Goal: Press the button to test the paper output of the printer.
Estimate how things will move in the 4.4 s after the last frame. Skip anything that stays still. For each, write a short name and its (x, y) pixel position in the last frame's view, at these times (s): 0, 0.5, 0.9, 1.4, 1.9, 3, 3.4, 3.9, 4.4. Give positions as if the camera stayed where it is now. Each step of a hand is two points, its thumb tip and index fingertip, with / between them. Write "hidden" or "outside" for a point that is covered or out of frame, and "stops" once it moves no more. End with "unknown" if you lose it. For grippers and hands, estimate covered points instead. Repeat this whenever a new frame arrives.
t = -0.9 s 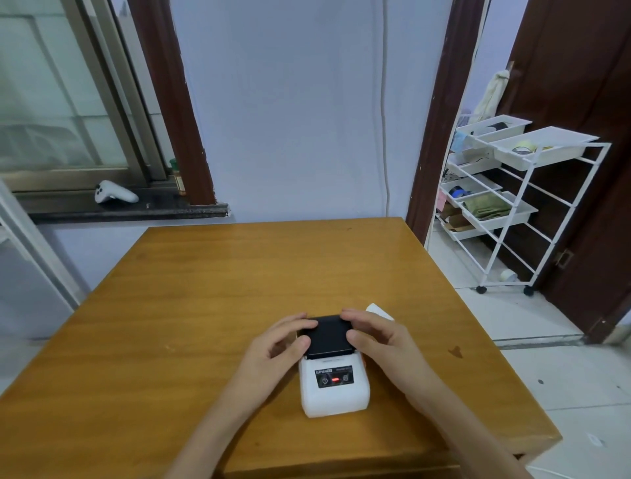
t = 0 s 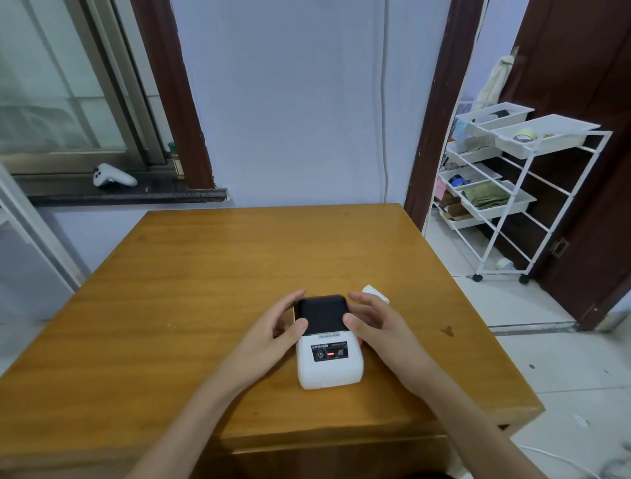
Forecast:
left hand: (310, 323)/(308, 289) (328, 376)/(303, 292) (324, 368)/(302, 288) stops
right hand: (345, 316)/(345, 294) (350, 333)/(343, 303) (335, 348)/(331, 298) (333, 345)/(338, 295) (334, 346)/(331, 300) (333, 346)/(329, 297) (333, 345)/(333, 299) stops

